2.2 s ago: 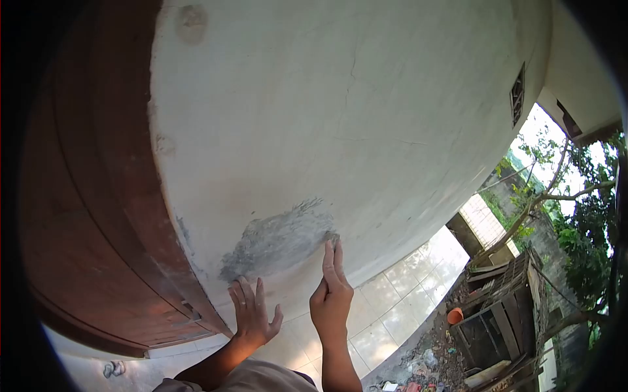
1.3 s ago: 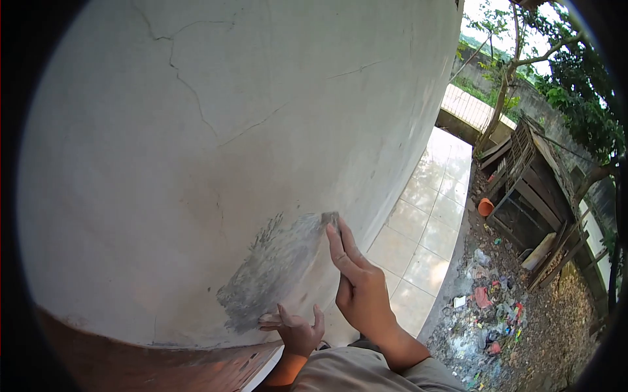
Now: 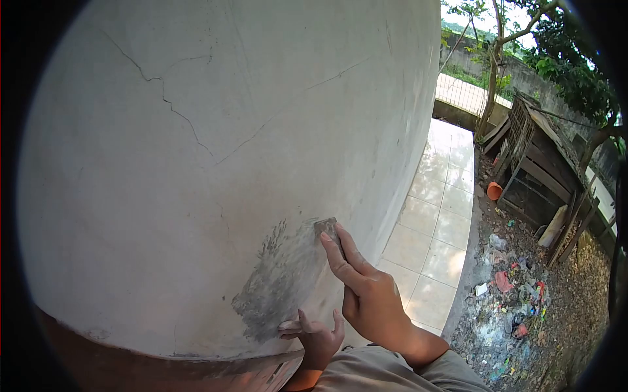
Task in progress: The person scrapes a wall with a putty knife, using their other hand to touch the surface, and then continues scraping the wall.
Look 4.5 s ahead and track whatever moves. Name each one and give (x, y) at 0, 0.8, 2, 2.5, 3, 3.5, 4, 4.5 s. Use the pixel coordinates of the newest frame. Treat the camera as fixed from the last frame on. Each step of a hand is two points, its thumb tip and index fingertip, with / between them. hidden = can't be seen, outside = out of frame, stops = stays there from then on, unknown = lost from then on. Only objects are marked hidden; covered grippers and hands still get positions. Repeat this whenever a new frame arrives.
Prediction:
putty knife with wooden handle: (333, 240) (332, 239) hidden hidden hidden (390, 206) (376, 207) (378, 208)
left hand: (338, 317)/(299, 310) (339, 315)/(296, 310) (349, 343)/(323, 343) (392, 324)/(397, 324) (408, 302)/(407, 297) (318, 308)/(285, 318) (316, 290)/(276, 303) (320, 288)/(277, 301)
right hand: (356, 283)/(325, 240) (354, 286)/(322, 236) (361, 331)/(351, 298) (426, 331)/(408, 300) (445, 283)/(439, 293) (480, 191)/(417, 210) (467, 211)/(399, 221) (465, 209)/(407, 220)

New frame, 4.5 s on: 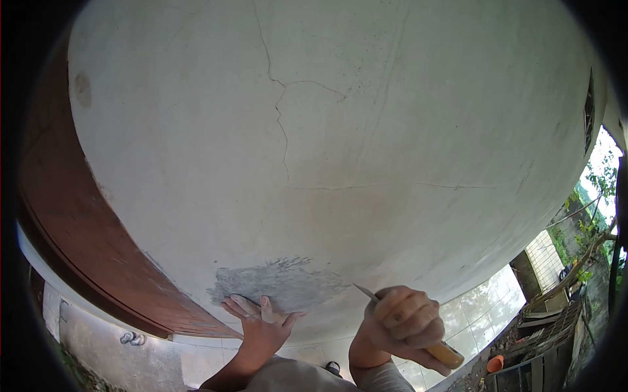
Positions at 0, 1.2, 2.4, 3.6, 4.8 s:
putty knife with wooden handle: (394, 314) (385, 304) (380, 301) (383, 311) (324, 309)
left hand: (300, 315)/(262, 295) (300, 314)/(263, 291) (301, 316)/(266, 296) (300, 314)/(270, 289) (279, 315)/(264, 296)
right hand: (448, 373)/(402, 342) (453, 352)/(404, 324) (439, 355)/(393, 323) (441, 358)/(394, 328) (309, 341)/(296, 336)

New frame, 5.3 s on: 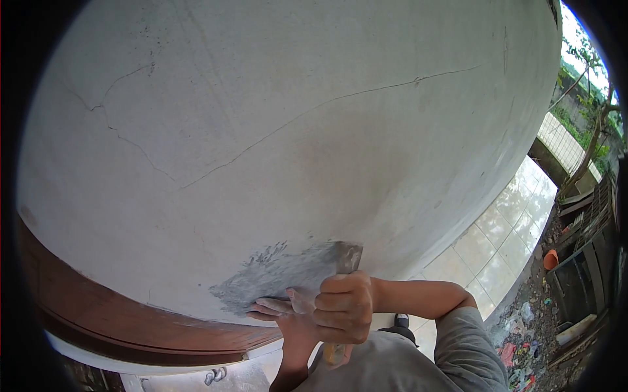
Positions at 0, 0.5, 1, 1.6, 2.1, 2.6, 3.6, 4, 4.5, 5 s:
putty knife with wooden handle: (345, 278) (337, 289) (346, 278) (341, 281) (345, 279) (348, 278) (347, 277) (348, 277) stops
right hand: (348, 316)/(332, 318) (346, 326)/(329, 329) (349, 326)/(332, 324) (336, 333)/(327, 324) (337, 331)/(328, 324) (351, 324)/(335, 319) (357, 327)/(334, 326) (351, 359)/(345, 320) (347, 332)/(345, 315) (340, 346)/(349, 317)

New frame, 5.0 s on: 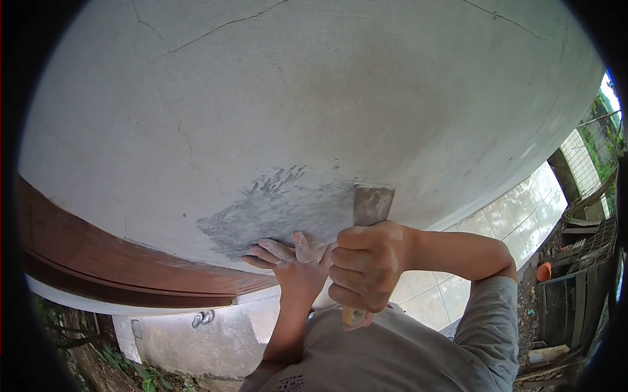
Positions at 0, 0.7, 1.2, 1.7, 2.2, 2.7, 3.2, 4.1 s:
putty knife with wooden handle: (368, 225) (374, 222) (373, 222) (376, 218) (369, 221) (367, 218) (365, 256) (367, 314)
left hand: (331, 242)/(295, 231) (331, 241)/(287, 233) (330, 250)/(289, 230) (331, 244)/(287, 229) (321, 243)/(286, 226) (309, 247)/(284, 227) (314, 249)/(275, 237) (343, 295)/(345, 293)
right hand: (343, 306)/(358, 275) (356, 304)/(370, 273) (367, 293)/(364, 276) (352, 309)/(358, 269) (353, 312)/(360, 275) (354, 320)/(358, 275) (373, 354)/(364, 312) (372, 335)/(366, 298)

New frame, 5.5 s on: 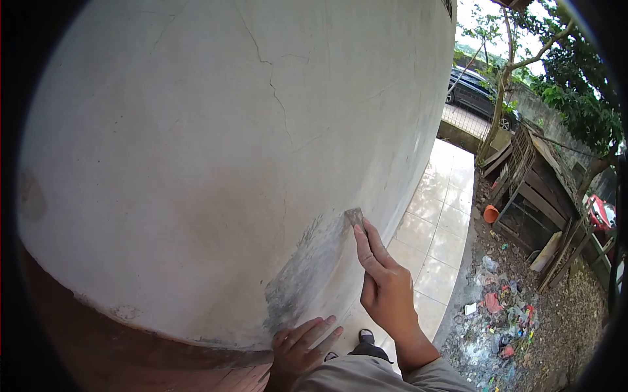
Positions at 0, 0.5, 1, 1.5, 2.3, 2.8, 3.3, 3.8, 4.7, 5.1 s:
left hand: (332, 334)/(337, 335) (335, 337)/(341, 334) (334, 337)/(340, 335) (334, 336)/(342, 335) (337, 334)/(345, 333) (335, 332)/(343, 331) (332, 333)/(345, 328) (331, 334)/(347, 325) stops

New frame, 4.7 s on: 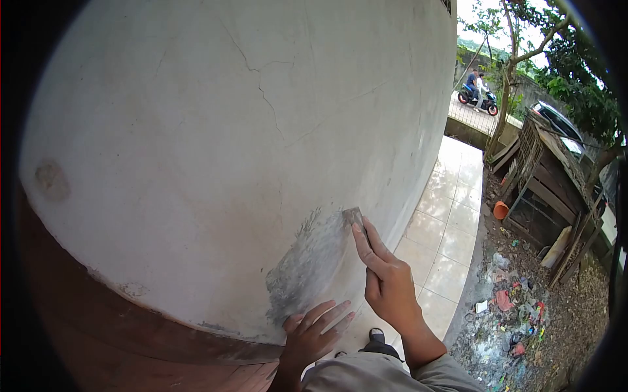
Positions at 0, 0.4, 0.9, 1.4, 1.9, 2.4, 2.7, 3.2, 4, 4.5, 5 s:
putty knife with wooden handle: (357, 224) (356, 233) (351, 241) (355, 229) (356, 229) (357, 231) (356, 238) (414, 306) (416, 307) (390, 235) (358, 235)
left hand: (341, 329)/(352, 314) (341, 327)/(351, 314) (339, 328)/(350, 316) (341, 328)/(350, 318) (342, 327)/(350, 316) (342, 323)/(349, 315) (362, 324)/(367, 318) (399, 310)/(385, 297) (415, 308)/(399, 296) (348, 293)/(300, 291) (330, 285)/(303, 281)
right hand: (372, 270)/(354, 228) (371, 271)/(352, 230) (365, 284)/(345, 246) (369, 271)/(349, 233) (371, 272)/(351, 233) (370, 270)/(352, 233) (378, 273)/(356, 243) (423, 316)/(426, 274) (423, 319)/(410, 294) (400, 257)/(388, 236) (370, 265)/(348, 239)

